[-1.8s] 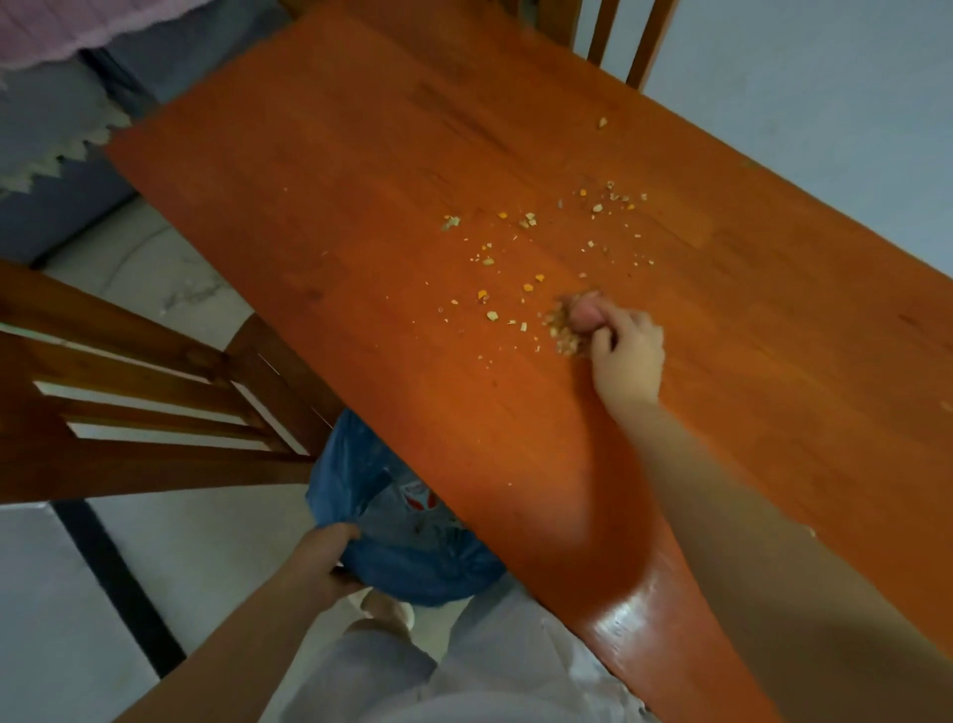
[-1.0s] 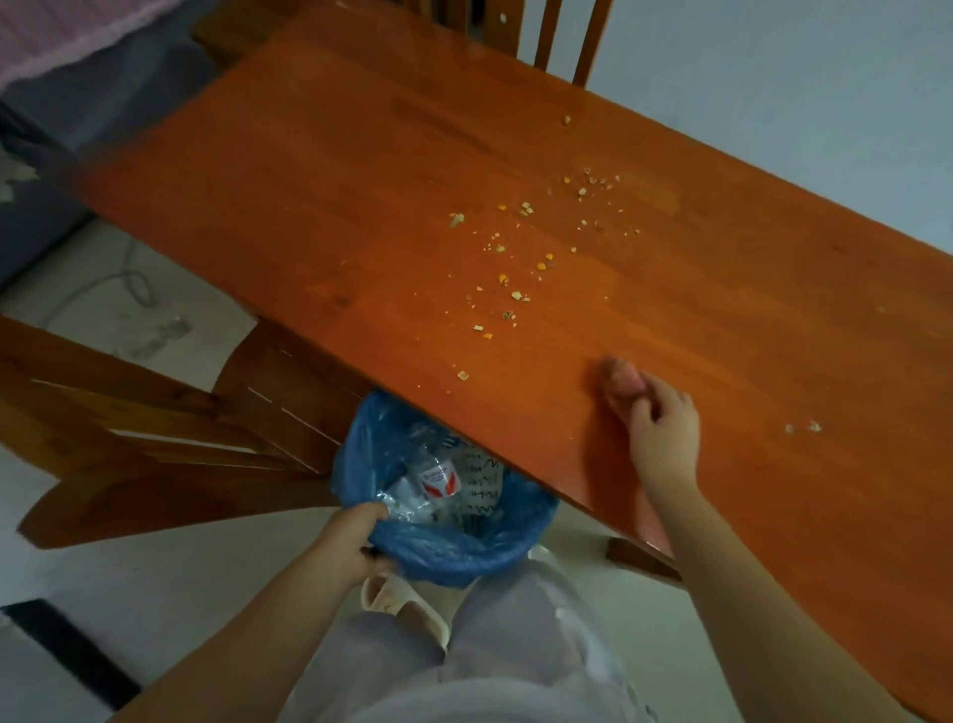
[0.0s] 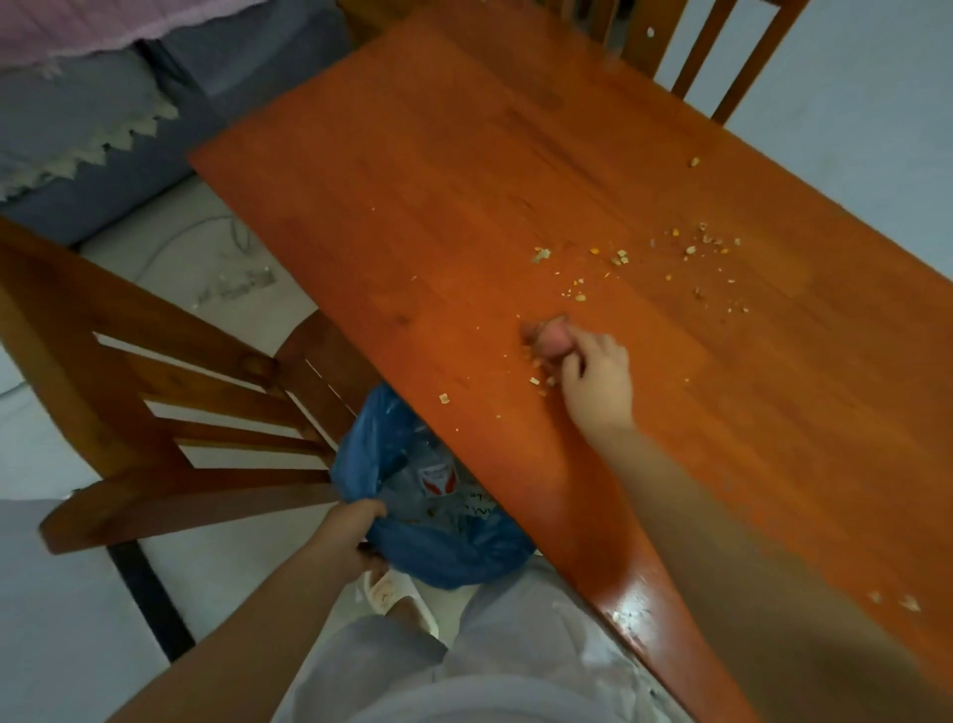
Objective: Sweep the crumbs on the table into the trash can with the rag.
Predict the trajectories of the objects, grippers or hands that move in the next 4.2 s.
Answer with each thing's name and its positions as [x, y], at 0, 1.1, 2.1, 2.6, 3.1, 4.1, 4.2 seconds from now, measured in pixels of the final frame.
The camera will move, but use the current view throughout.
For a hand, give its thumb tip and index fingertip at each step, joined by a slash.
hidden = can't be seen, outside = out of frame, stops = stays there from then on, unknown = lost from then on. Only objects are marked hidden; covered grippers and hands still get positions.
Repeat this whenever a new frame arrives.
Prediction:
pink rag: [551, 340] [558, 257] [551, 382] [530, 279] [427, 310] [387, 390] [409, 446]
food crumbs: [610, 283] [704, 256] stops
left hand: [388, 520]/[382, 505] [388, 501]/[385, 493] [380, 520]/[380, 510] [379, 503]/[374, 500] [376, 502]/[368, 497] stops
right hand: [574, 355]/[566, 330] [578, 268]/[556, 259] [574, 399]/[544, 385] [553, 312]/[524, 282] [444, 323]/[430, 308] [412, 393]/[382, 390] [435, 442]/[400, 442]

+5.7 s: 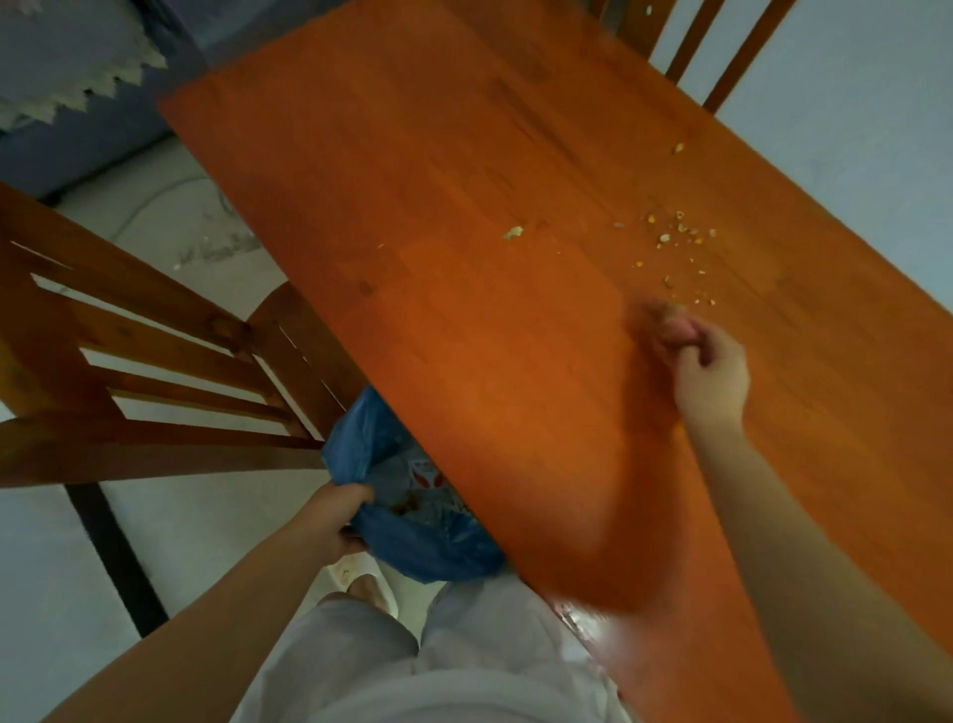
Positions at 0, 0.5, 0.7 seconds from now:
pink rag: [672, 329] [374, 493] [404, 568]
blue trash can with liner: [408, 495] [393, 516] [364, 568]
left hand: [376, 505]/[381, 492] [331, 531]/[343, 516] [295, 584]/[301, 581]
right hand: [689, 352]/[676, 323] [406, 505]/[385, 477] [418, 589]/[415, 549]

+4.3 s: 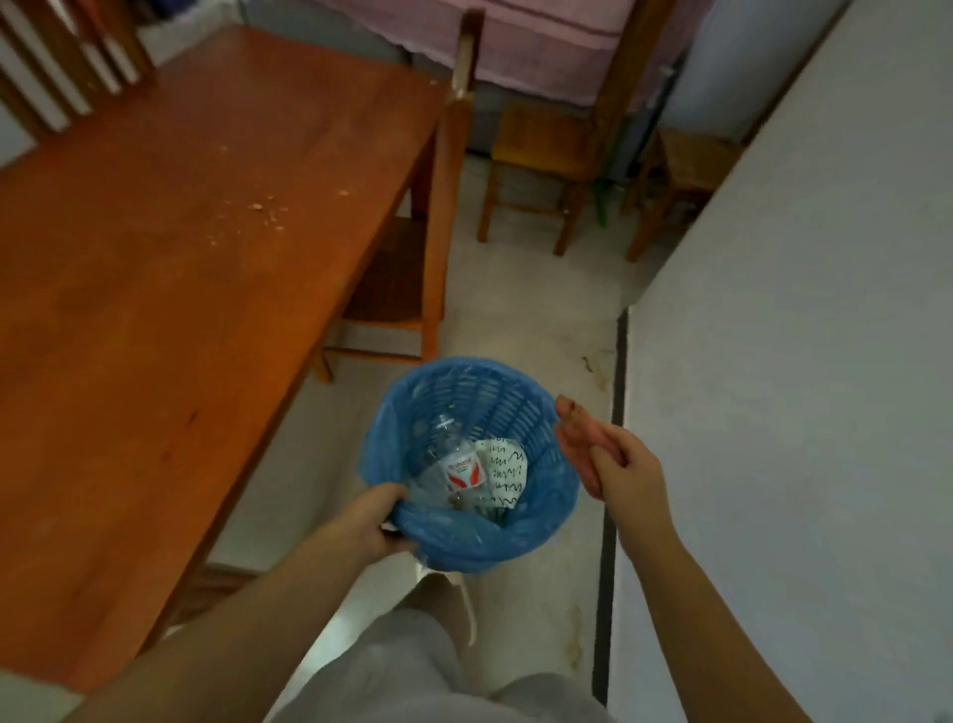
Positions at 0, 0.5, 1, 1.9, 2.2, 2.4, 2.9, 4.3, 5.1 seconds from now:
pink rag: [582, 443] [433, 252] [326, 141] [273, 140] [241, 172] [261, 211] [197, 154] [266, 231] [278, 233]
blue trash can with liner: [471, 464] [408, 363] [401, 309] [393, 303] [392, 298] [385, 294] [386, 300] [389, 298] [391, 293]
food crumbs: [256, 215] [256, 215] [256, 215] [256, 215] [256, 215] [264, 234] [277, 268] [277, 268] hidden
left hand: [413, 504]/[414, 498] [393, 406]/[389, 405] [411, 336]/[402, 345] [408, 327]/[402, 340] [407, 318]/[402, 332] [401, 313]/[395, 324] [402, 318]/[397, 333] [414, 315]/[409, 332] [419, 312]/[416, 326]
right hand: [582, 426]/[571, 432] [437, 248]/[422, 246] [320, 130]/[316, 139] [278, 131]/[262, 137] [248, 159]/[232, 167] [264, 192]/[246, 206] [204, 156]/[190, 156] [272, 219]/[247, 230] [291, 223]/[262, 229]

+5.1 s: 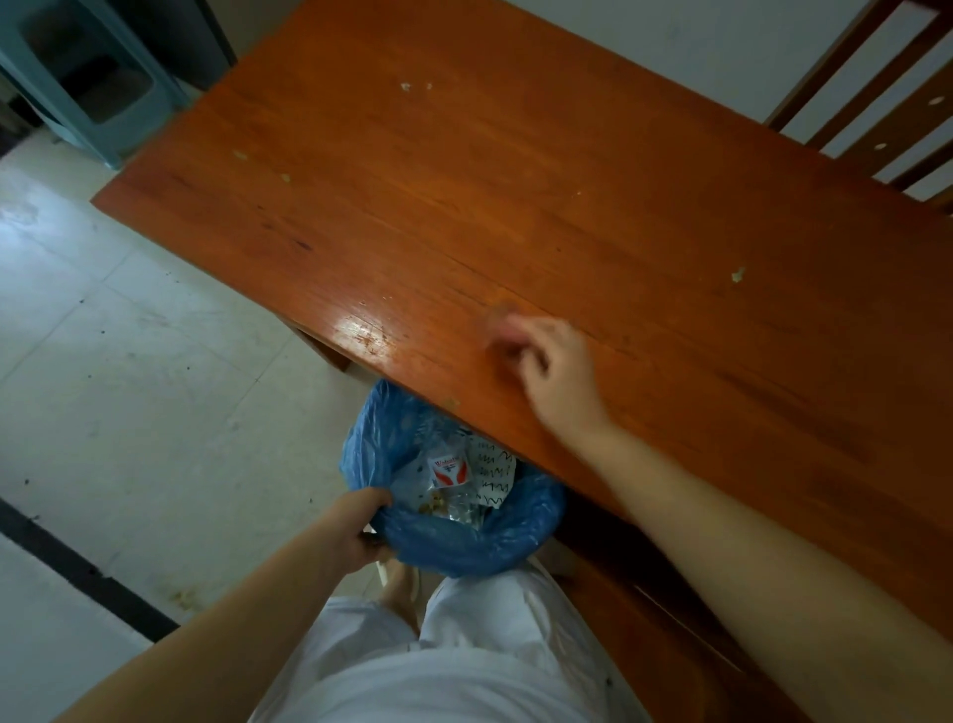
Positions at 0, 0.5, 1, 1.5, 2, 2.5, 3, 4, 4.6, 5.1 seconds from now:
pink rag: [506, 332] [460, 409] [520, 343] [610, 202] [362, 334] [467, 359] [448, 217] [119, 241] [89, 250] [57, 207]
blue trash can with liner: [451, 479] [447, 478] [419, 462] [400, 440] [381, 426] [396, 442] [330, 418] [180, 357] [123, 337] [109, 323]
left hand: [396, 510]/[389, 503] [394, 509]/[386, 499] [370, 499]/[359, 487] [354, 477]/[348, 467] [332, 463]/[329, 455] [351, 481]/[341, 476] [266, 466]/[266, 459] [108, 405]/[113, 403] [70, 388]/[76, 387] [57, 370]/[56, 373]
right hand: [528, 351]/[510, 313] [483, 427]/[456, 396] [539, 364]/[527, 331] [622, 211]/[620, 188] [385, 357]/[354, 331] [488, 384]/[469, 347] [461, 238]/[463, 208] [163, 256]/[134, 228] [136, 263]/[96, 239] [109, 225]/[70, 202]

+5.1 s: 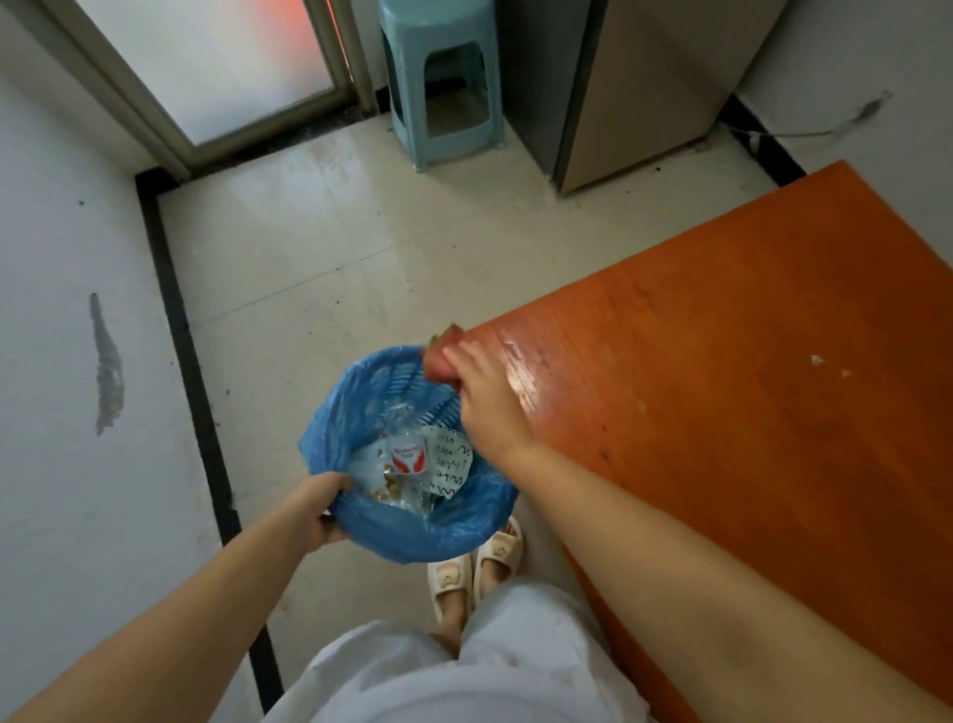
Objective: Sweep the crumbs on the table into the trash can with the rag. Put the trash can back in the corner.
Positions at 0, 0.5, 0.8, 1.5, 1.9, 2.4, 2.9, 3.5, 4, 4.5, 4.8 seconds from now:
pink rag: [444, 356] [523, 349] [539, 383] stops
blue trash can with liner: [411, 453] [379, 419] [326, 357] [228, 183] [205, 62] [128, 25] [101, 67] [179, 186] [171, 196] stops
left hand: [358, 491]/[351, 480] [308, 470]/[306, 457] [234, 411]/[236, 399] [69, 148]/[90, 163] [69, 17]/[66, 13] outside outside [136, 177]/[125, 179] [62, 110]/[63, 131] outside outside
right hand: [468, 380]/[448, 341] [526, 358]/[533, 315] [435, 269]/[442, 229] [268, 95]/[267, 90] outside outside outside [158, 125]/[156, 128] [96, 73]/[98, 75] outside outside

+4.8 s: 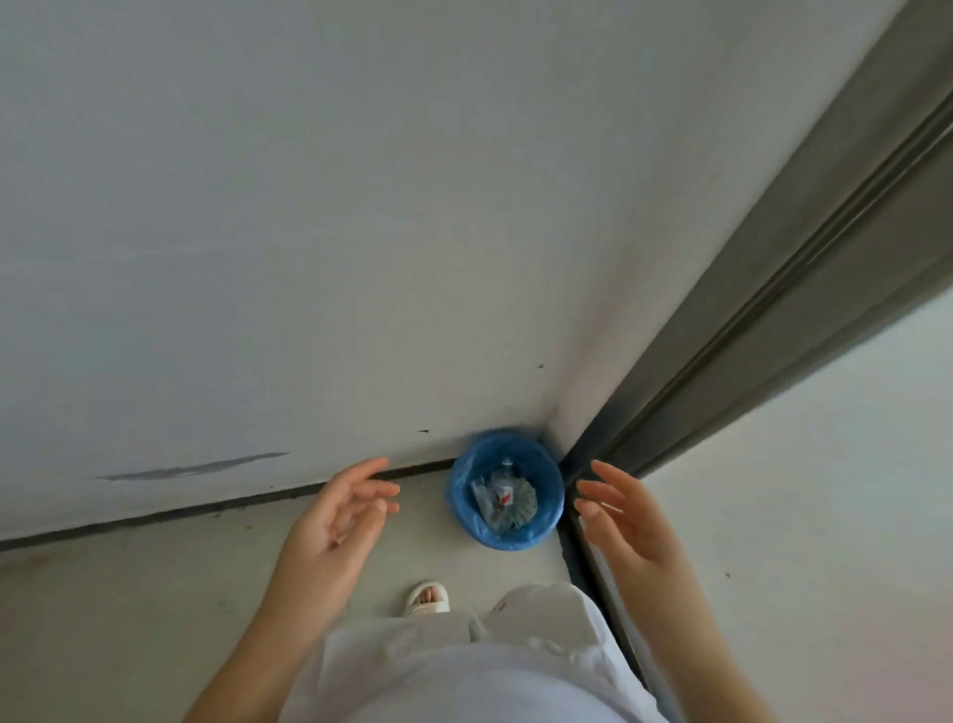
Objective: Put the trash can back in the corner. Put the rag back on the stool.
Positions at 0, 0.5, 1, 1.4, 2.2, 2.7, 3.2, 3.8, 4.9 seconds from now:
left hand: [392, 508]/[404, 466] outside unknown
right hand: [570, 502]/[581, 468] [367, 621]/[343, 580] outside unknown

